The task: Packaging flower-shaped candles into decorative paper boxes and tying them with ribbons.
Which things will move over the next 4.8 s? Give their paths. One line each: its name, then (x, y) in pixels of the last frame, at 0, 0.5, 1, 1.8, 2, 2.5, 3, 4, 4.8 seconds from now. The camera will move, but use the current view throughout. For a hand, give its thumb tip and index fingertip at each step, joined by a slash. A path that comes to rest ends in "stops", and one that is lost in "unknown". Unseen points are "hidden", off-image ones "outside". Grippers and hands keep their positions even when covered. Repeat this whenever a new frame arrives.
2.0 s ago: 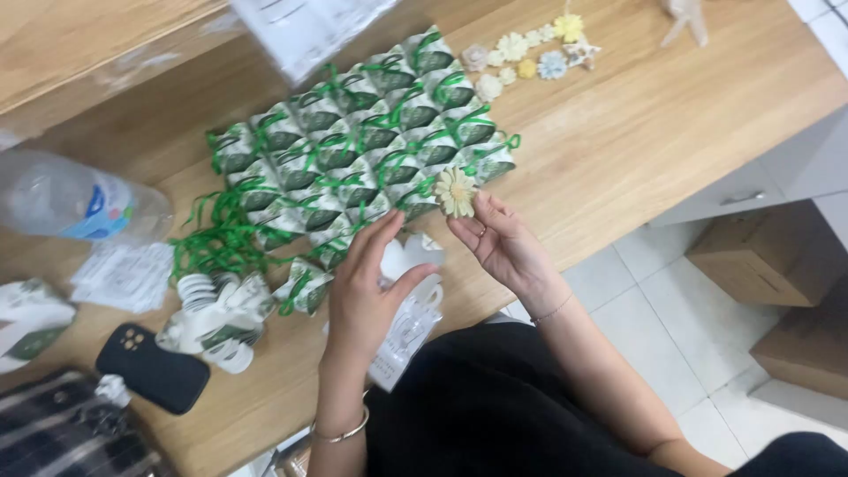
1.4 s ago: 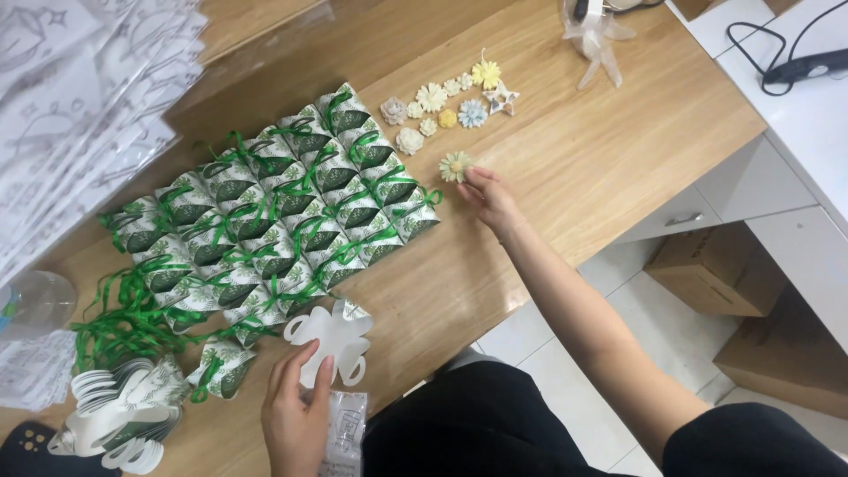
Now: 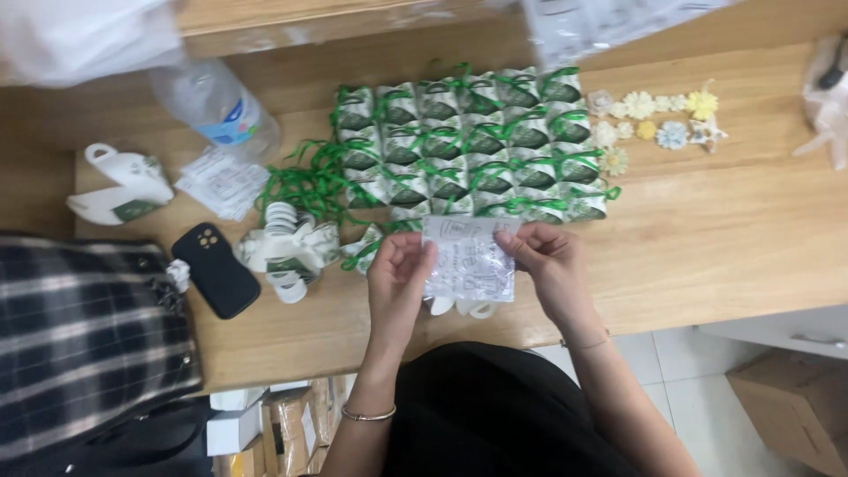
small printed plastic bag: (469, 260) (376, 314) (257, 230) (231, 169) (227, 167) stops
green and white paper box: (464, 307) (464, 307) (464, 307) (464, 307) (464, 307) (464, 307) (460, 277) (265, 262) (186, 266)
left hand: (427, 244)/(422, 246) (374, 292)/(354, 267) (244, 241)/(240, 225) (234, 166)/(214, 152) (231, 174)/(214, 149) (260, 181)/(245, 156) (276, 241)/(243, 210) (283, 292)/(258, 261) (272, 273)/(241, 249)
right hand: (509, 236)/(506, 243) (368, 272)/(371, 263) (407, 226)/(408, 211) (434, 246)/(432, 240) (436, 250)/(435, 243) (475, 263)/(480, 252) (488, 268)/(498, 272) (320, 257)/(324, 236) (379, 255)/(366, 235)

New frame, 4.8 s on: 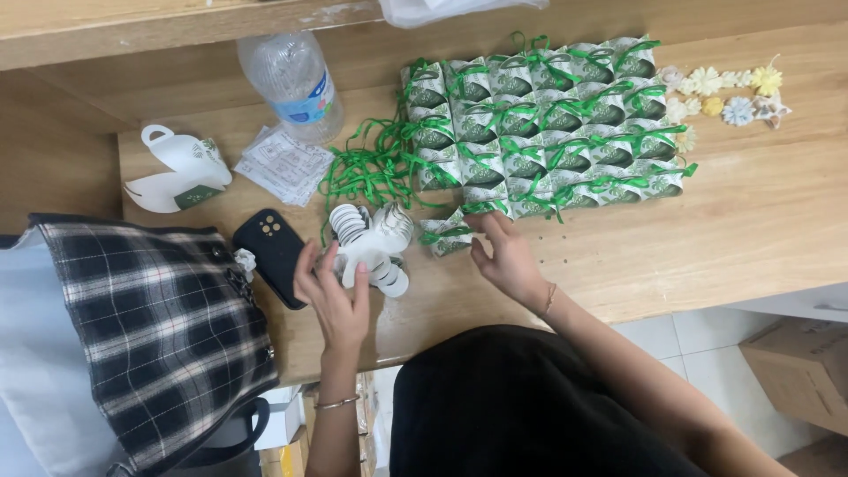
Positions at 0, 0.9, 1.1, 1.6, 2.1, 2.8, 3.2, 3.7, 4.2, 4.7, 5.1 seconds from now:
green and white paper box: (449, 232) (452, 256) (446, 256) (447, 244) (446, 233) (453, 240) (455, 243) (436, 244) (312, 290) (371, 248) (417, 243)
green ribbon: (449, 235) (450, 228) (459, 226) (470, 217) (470, 228) (489, 212) (492, 210) (485, 218) (412, 154) hidden hidden
left hand: (366, 265)/(333, 242) (463, 259)/(433, 212) (463, 257)/(432, 214) (471, 244)/(423, 204) (477, 246)/(425, 192) (482, 254)/(435, 197) (480, 253)/(436, 199) (459, 262)/(419, 203) (342, 291)/(278, 265) (401, 260)/(344, 221) (443, 264)/(400, 209)
right hand: (475, 243)/(463, 222) (493, 237)/(493, 222) (533, 206)/(532, 203) (522, 207)/(539, 180) (490, 228)/(497, 226) (482, 238)/(488, 227) (480, 236)/(488, 222) (490, 233)/(500, 225) (425, 143)/(434, 131) (375, 253)/(375, 210) (438, 233)/(424, 207)

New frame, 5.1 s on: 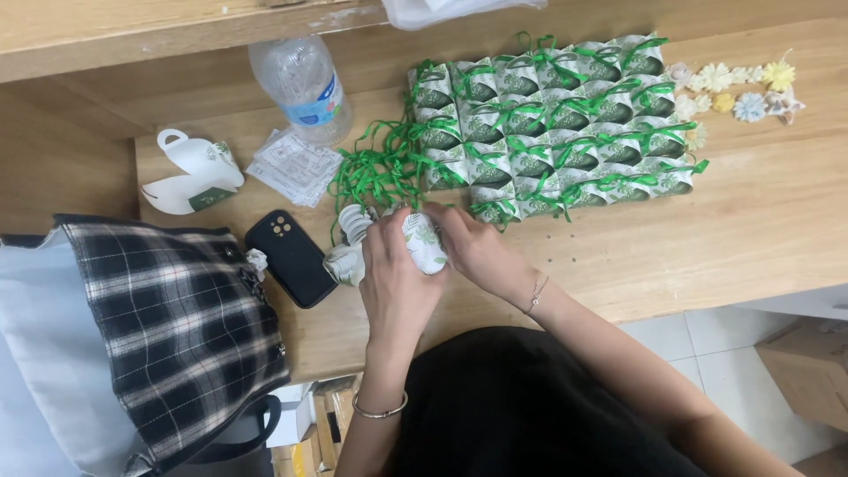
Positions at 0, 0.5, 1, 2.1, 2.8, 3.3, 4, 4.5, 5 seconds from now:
green and white paper box: (423, 242) (457, 223) (481, 215) (492, 209) (500, 206) (473, 196) (474, 197) (476, 223) (485, 261)
left hand: (448, 263)/(406, 208) (447, 265)/(389, 212) (482, 243)/(424, 198) (457, 219)/(446, 215) (485, 241)/(434, 173) (473, 229)/(439, 183) (474, 228)/(422, 183) (447, 230)/(431, 192) (450, 238)/(436, 209)
right hand: (444, 233)/(430, 207) (489, 205)/(517, 173) (494, 226)/(491, 200) (496, 213)/(503, 176) (510, 203)/(492, 190) (507, 214)/(509, 210) (495, 222)/(504, 216) (508, 223)/(509, 201) (474, 265)/(489, 231)

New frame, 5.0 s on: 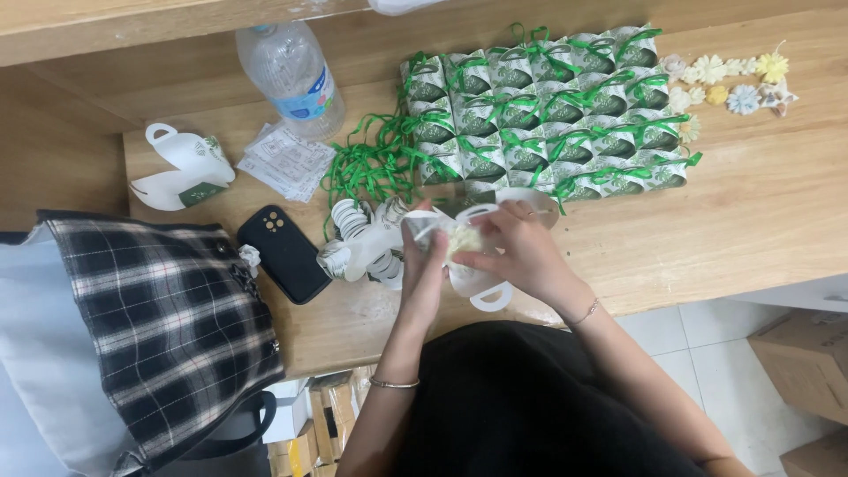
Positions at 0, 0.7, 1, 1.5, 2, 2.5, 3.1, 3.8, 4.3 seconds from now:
green and white paper box: (474, 254) (372, 256) (375, 256) (374, 254) (364, 268) stops
cream layered flower candle: (462, 240) (484, 231) (487, 232) (485, 238) (474, 221) (464, 238) (460, 241) (493, 219) (432, 208)
small printed plastic bag: (458, 242) (485, 234) (489, 234) (487, 239) (471, 224) (468, 230) (460, 241) (493, 218) (448, 211)
stack of unfolded paper boxes: (366, 242) (366, 242) (366, 242) (371, 257) (358, 263) stops
left hand: (439, 232)/(425, 203) (344, 261)/(333, 253) (376, 272)/(346, 241) (364, 265)/(328, 232) (427, 238)/(403, 212) (448, 233)/(455, 217) (480, 253)/(465, 219) (410, 226)/(449, 228) (418, 206)/(422, 192)
right hand: (463, 258)/(478, 224) (484, 235)/(500, 217) (489, 234)/(508, 221) (487, 242)/(501, 222) (478, 239)/(482, 205) (502, 231)/(497, 189) (484, 229)/(488, 201) (485, 262)/(487, 249) (530, 225)/(541, 216)

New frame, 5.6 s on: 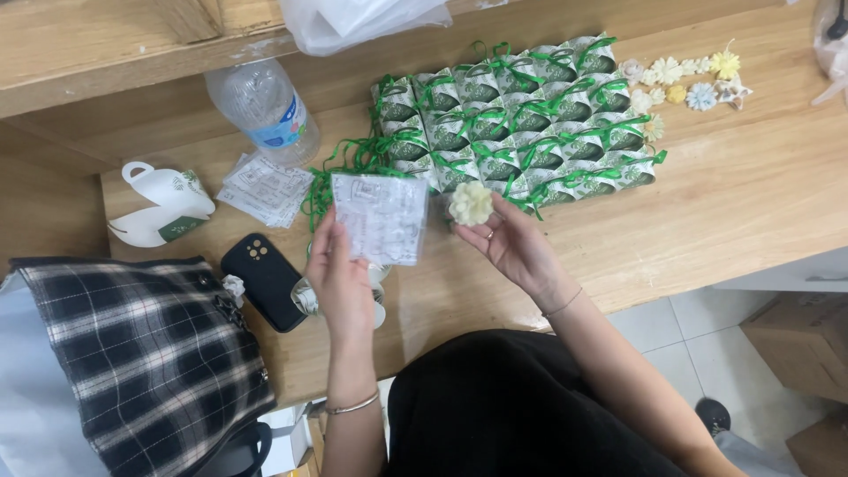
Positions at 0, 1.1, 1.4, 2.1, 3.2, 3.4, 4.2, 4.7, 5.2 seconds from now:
cream layered flower candle: (470, 204) (460, 235) (459, 241) (454, 235) (454, 231) (457, 236) (455, 232) (454, 213) (464, 191)
small printed plastic bag: (379, 219) (427, 296) (437, 296) (435, 306) (437, 311) (438, 316) (445, 306) (445, 290) (459, 279)
left hand: (337, 229)/(337, 204) (448, 258)/(460, 239) (451, 245)/(444, 238) (464, 268)/(439, 206) (456, 259)/(440, 216) (459, 261)/(443, 218) (464, 257)/(439, 210) (441, 232)/(426, 202) (476, 230)/(438, 172)
right hand: (497, 195)/(467, 193) (485, 216)/(458, 212) (478, 218)/(448, 217) (480, 211)/(443, 215) (462, 233)/(453, 209) (472, 222)/(460, 215) (491, 210)/(453, 205) (486, 218)/(470, 197) (481, 215)/(478, 165)

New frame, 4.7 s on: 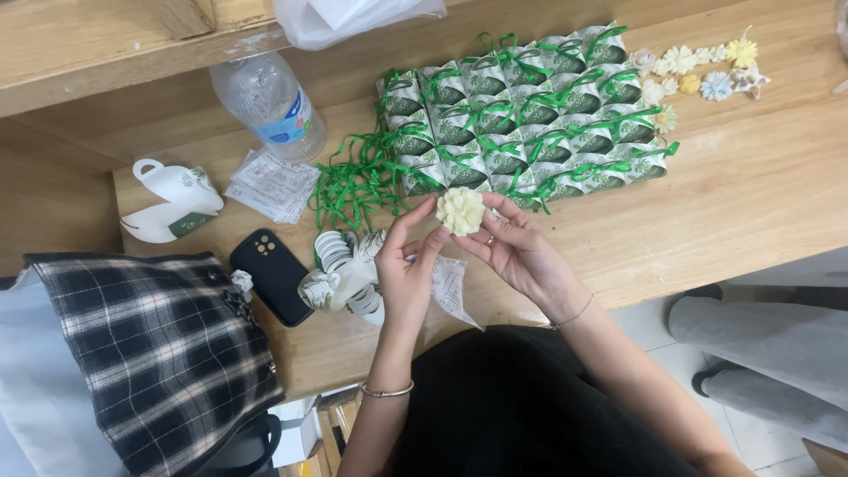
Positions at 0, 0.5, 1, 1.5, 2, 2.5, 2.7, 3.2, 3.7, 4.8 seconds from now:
cream layered flower candle: (460, 211) (469, 189) (453, 194) (469, 205) (472, 203) (470, 209) (470, 222) (525, 208) (681, 195) (690, 103)
small printed plastic bag: (449, 289) (463, 278) (448, 281) (451, 301) (456, 303) (441, 316) (441, 315) (459, 315) (505, 298) (555, 301)
left hand: (446, 230)/(431, 199) (481, 229)/(443, 169) (447, 216)/(428, 171) (437, 210)/(449, 178) (454, 215)/(458, 187) (437, 215)/(456, 199) (436, 222)/(459, 211) (465, 240)/(478, 228) (495, 246)/(498, 239) (538, 265)/(523, 253)
right hand: (491, 216)/(476, 195) (486, 213)/(484, 162) (501, 208)/(479, 184) (495, 216)/(484, 181) (508, 202)/(488, 195) (482, 232)/(477, 181) (466, 257)/(468, 190) (509, 233)/(539, 185) (660, 208)/(686, 173) (671, 118)/(706, 87)

